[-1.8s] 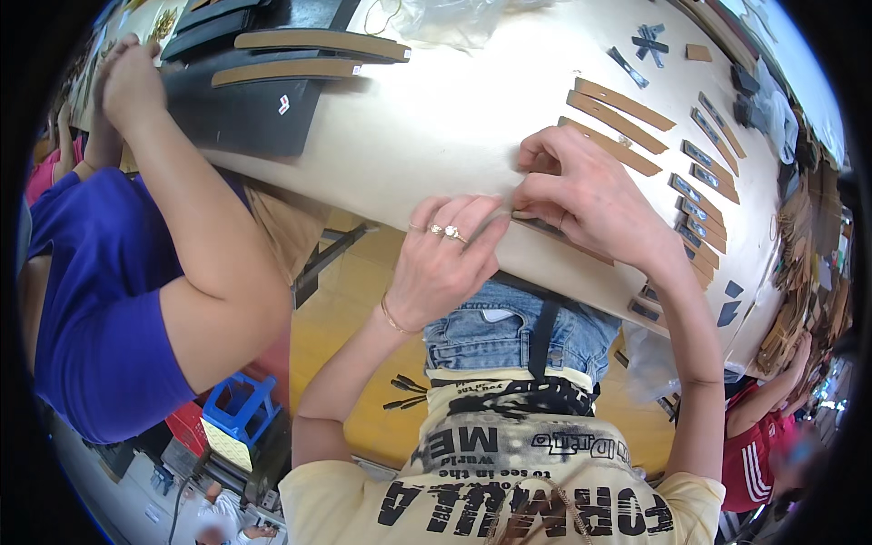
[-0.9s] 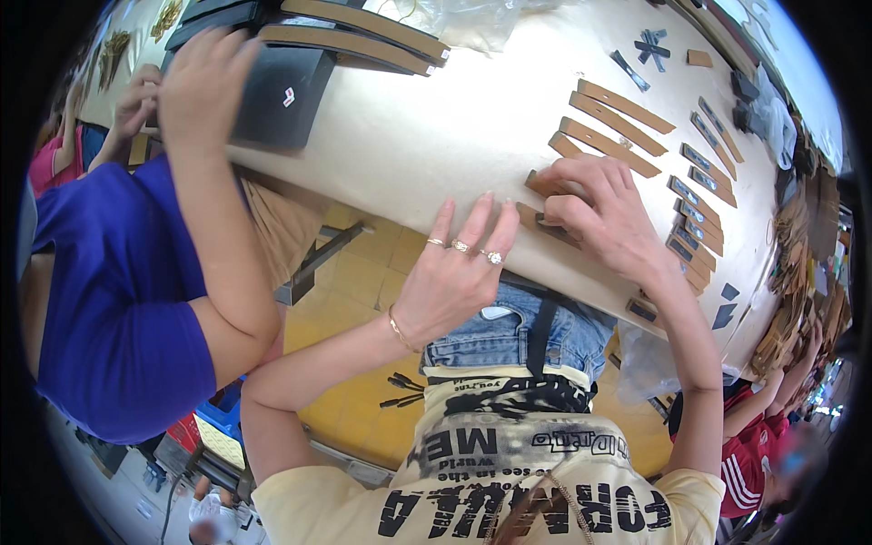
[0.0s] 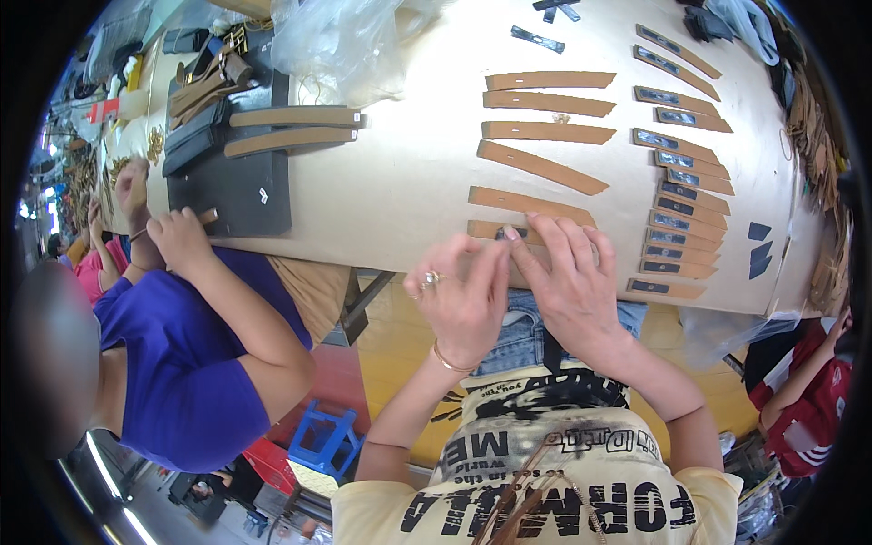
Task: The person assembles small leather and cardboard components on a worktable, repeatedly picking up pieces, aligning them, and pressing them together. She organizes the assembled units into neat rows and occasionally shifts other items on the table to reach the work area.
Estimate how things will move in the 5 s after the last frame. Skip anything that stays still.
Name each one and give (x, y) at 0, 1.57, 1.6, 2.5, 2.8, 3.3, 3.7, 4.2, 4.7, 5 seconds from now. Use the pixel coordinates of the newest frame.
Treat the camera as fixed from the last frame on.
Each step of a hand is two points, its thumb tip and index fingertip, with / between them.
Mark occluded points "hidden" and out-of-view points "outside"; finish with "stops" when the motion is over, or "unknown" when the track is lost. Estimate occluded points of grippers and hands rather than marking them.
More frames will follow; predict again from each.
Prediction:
black slotted adhesive strip: (538, 40) (538, 40) (538, 40) (563, 230) (520, 242) (504, 215) (507, 201) stops
left hand: (500, 254)/(498, 249) (442, 252)/(460, 218) (448, 250)/(464, 216) (530, 240)/(527, 227) (498, 250)/(495, 238) (478, 202)/(471, 188) (488, 206)/(477, 206) (490, 202)/(478, 202) (489, 206)/(479, 204) (487, 208)/(478, 208)
right hand: (544, 270)/(515, 232) (569, 257)/(551, 227) (579, 251)/(563, 221) (606, 242)/(599, 238) (548, 257)/(556, 237) (537, 220)/(558, 194) (530, 216)/(548, 204) (533, 213)/(553, 199) (527, 214)/(547, 200) (529, 211)/(546, 197)

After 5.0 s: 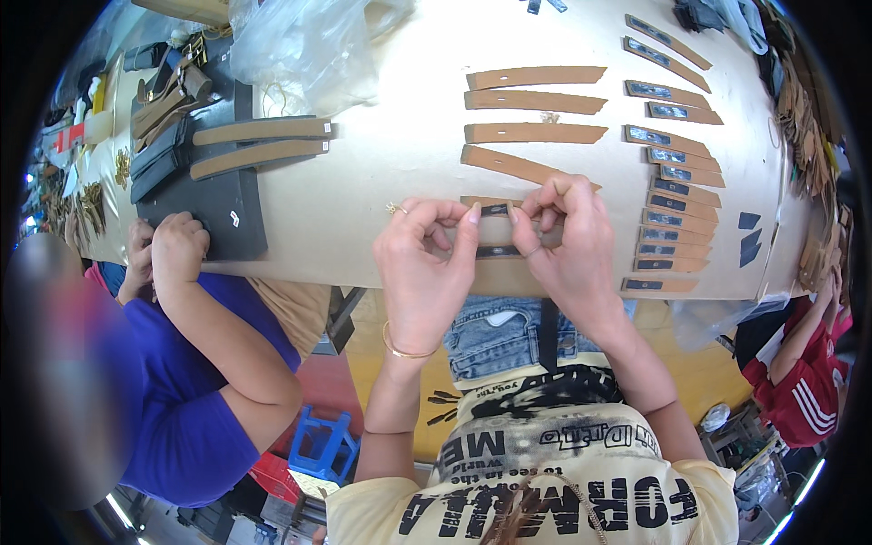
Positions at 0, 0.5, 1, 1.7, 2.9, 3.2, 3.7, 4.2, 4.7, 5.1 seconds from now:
black slotted adhesive strip: outside outside outside outside (541, 4) (553, 92) (517, 219) (501, 166) stops
left hand: (471, 214)/(462, 215) (467, 209)/(458, 212) (448, 239)/(479, 203) (452, 235)/(461, 197) (511, 138)/(517, 115) (499, 119)/(523, 117) (500, 221)/(500, 220) (482, 164)/(474, 170) stops
right hand: (516, 216)/(535, 201) (515, 213)/(534, 201) (515, 221)/(506, 199) (580, 186)/(579, 155) (557, 17)/(566, 11) (596, 106)/(592, 97) (536, 245)/(533, 190) (526, 182)/(541, 144) (527, 176)/(552, 146) (527, 177)/(556, 150)

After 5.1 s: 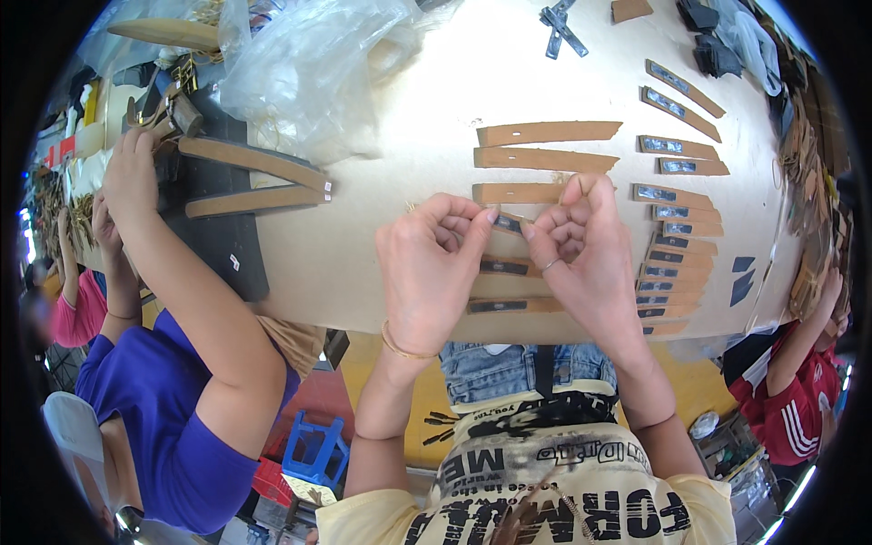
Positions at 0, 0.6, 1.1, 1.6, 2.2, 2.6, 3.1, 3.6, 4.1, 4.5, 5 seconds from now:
black slotted adhesive strip: (565, 34) (565, 34) (565, 34) (565, 34) (556, 260) (531, 267) (507, 194) (506, 194) (496, 193) stops
left hand: (487, 214)/(477, 217) (445, 232)/(452, 197) (444, 268)/(478, 224) (462, 253)/(471, 220) (518, 270)/(513, 240) (502, 266)/(502, 253) (482, 196)/(472, 199) (480, 199)/(468, 205) (460, 203)/(453, 183) (446, 242)/(477, 206) (451, 214)/(460, 178)
right hand: (531, 229)/(563, 206) (531, 229)/(557, 207) (574, 264)/(555, 235) (577, 71)/(599, 57) (606, 256)/(600, 252) (550, 268)/(556, 254) (528, 193)/(555, 164) (527, 200)/(555, 174) (523, 200)/(549, 175) (541, 216)/(515, 187) (582, 98)/(574, 49)

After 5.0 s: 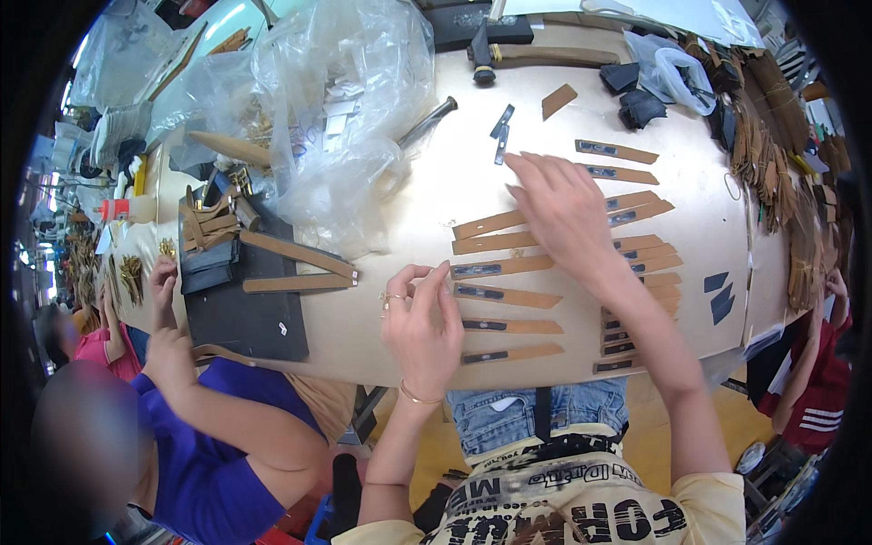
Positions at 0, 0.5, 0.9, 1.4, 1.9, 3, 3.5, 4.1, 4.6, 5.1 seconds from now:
black slotted adhesive strip: (501, 144) (530, 199) (510, 264) (515, 265) (535, 279) (534, 257) (521, 251) (498, 240) (468, 262) (485, 252)
left hand: (443, 290)/(445, 263) (506, 292)/(502, 265) (521, 297)/(516, 270) (500, 291)/(506, 262) (525, 300)/(530, 264) (523, 288)/(528, 267) (505, 274)/(507, 255) (482, 258)/(479, 244) (449, 266)/(447, 259) (468, 256)/(460, 257)
right hand: (528, 188)/(512, 153) (561, 201)/(579, 148) (550, 294)/(587, 201) (547, 302)/(552, 234) (544, 300)/(543, 286) (550, 287)/(548, 274) (531, 275)/(530, 262) (503, 263)/(502, 253) (491, 279)/(497, 237) (506, 259)/(517, 256)

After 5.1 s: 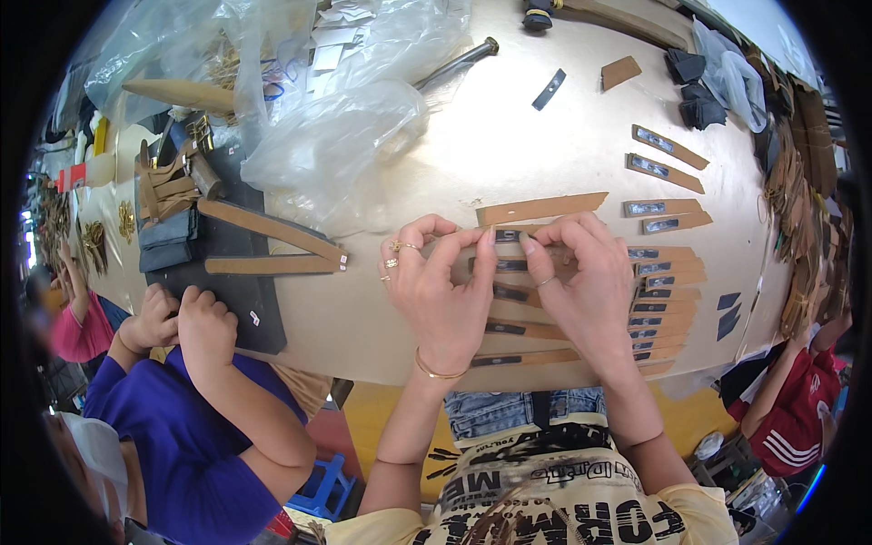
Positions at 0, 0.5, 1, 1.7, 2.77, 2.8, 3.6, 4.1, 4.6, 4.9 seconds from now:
black slotted adhesive strip: (549, 89) (549, 89) (549, 89) (549, 89) (534, 251) (530, 250) (529, 198) (522, 186) (515, 184) (446, 191)
left hand: (486, 239)/(477, 240) (487, 241)/(476, 240) (462, 240)/(463, 220) (465, 269)/(484, 233) (517, 270)/(519, 239) (517, 271)/(518, 241) (525, 246)/(536, 221) (513, 229)/(514, 196) (509, 219)/(508, 196) (427, 215)/(426, 202)
right hand: (532, 248)/(544, 247) (529, 250)/(541, 252) (528, 246)/(543, 249) (544, 268)/(551, 233) (556, 253)/(544, 237) (554, 254)/(542, 238) (559, 243)/(553, 228) (539, 231)/(533, 222) (532, 216)/(533, 212) (529, 195)/(531, 188)

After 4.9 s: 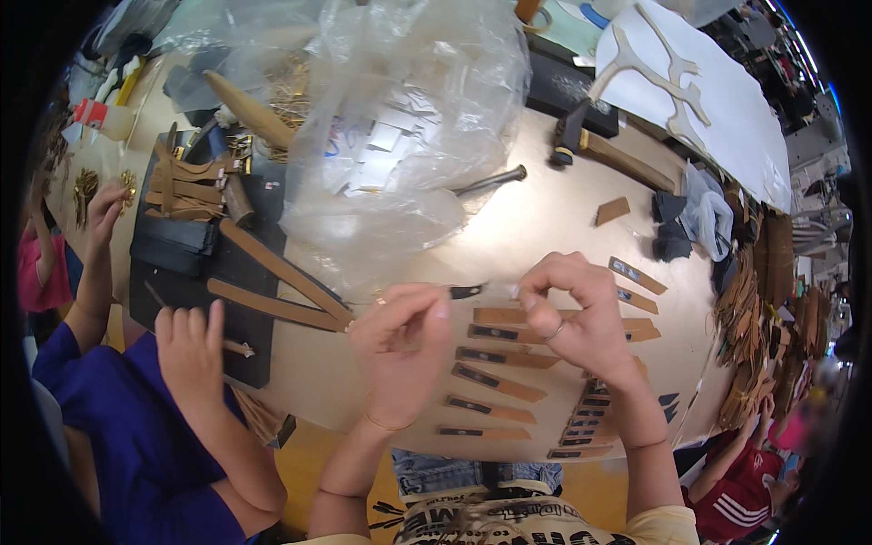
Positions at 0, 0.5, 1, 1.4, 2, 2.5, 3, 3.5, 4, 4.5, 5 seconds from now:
black slotted adhesive strip: (463, 292) (409, 312) (501, 368) (506, 331) (506, 317) (505, 314) (502, 315) (512, 320) stops
left hand: (441, 305)/(443, 295) (385, 325)/(386, 313) (469, 361)/(483, 343) (478, 333)/(476, 325) (474, 316)/(467, 317) (473, 311)/(465, 315) (461, 318)/(465, 299) (436, 326)/(460, 300) (507, 347)/(510, 291) (516, 346)/(507, 288) (511, 382)/(522, 358)
right hand: (524, 307)/(528, 302) (418, 130)/(444, 108) (515, 365)/(506, 341) (516, 340)/(524, 309) (517, 319)/(541, 291) (516, 316)/(541, 292) (512, 319)/(521, 309) (540, 330)/(537, 298) (622, 415)/(643, 399) (633, 409)/(653, 395) (643, 422)/(659, 413)

